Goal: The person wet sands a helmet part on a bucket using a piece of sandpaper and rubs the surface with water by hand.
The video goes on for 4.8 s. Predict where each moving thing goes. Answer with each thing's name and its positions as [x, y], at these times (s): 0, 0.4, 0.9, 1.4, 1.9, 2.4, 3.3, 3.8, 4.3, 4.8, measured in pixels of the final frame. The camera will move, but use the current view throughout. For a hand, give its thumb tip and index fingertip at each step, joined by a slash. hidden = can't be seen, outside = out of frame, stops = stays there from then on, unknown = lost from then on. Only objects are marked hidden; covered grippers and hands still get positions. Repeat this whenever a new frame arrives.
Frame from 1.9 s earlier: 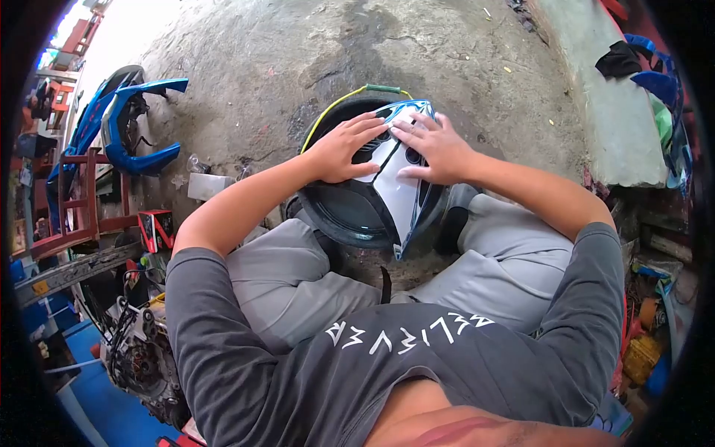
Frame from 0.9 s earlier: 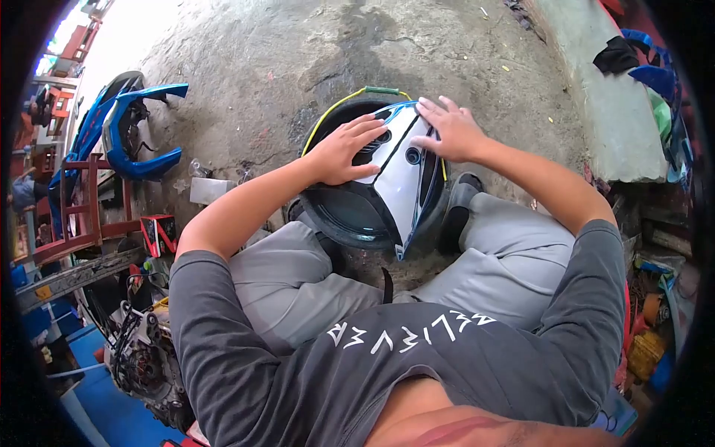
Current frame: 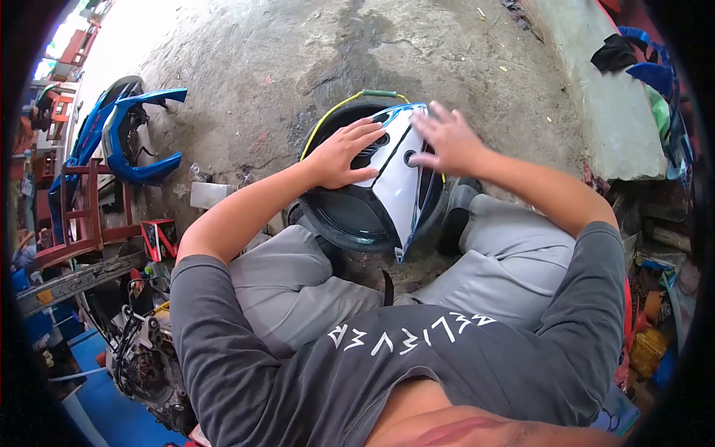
right hand: [412, 162]/[415, 117] [412, 154]/[415, 112] [407, 163]/[410, 118] [399, 166]/[406, 121] [400, 185]/[399, 133] [403, 167]/[404, 130] [412, 151]/[408, 114] [417, 146]/[413, 113] [415, 152]/[409, 118] [405, 165]/[401, 126]

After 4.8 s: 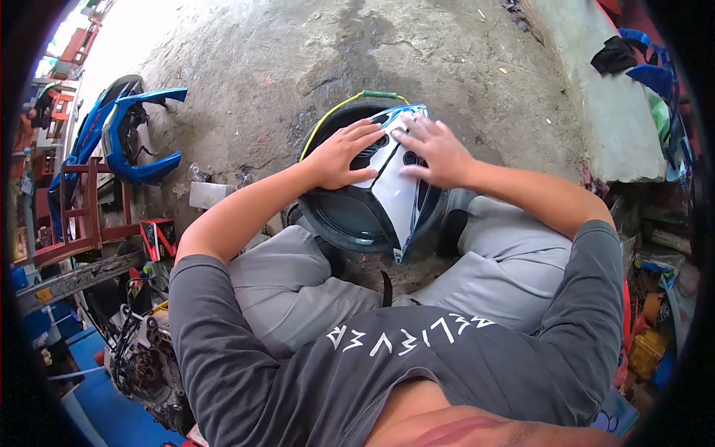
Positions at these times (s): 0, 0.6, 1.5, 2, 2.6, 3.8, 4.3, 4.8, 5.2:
right hand: [405, 166]/[400, 127] [414, 147]/[409, 115] [408, 153]/[403, 123] [413, 147]/[410, 112] [410, 157]/[408, 120] [409, 178]/[396, 137] [409, 155]/[412, 113] [416, 163]/[412, 121] [417, 162]/[414, 119]

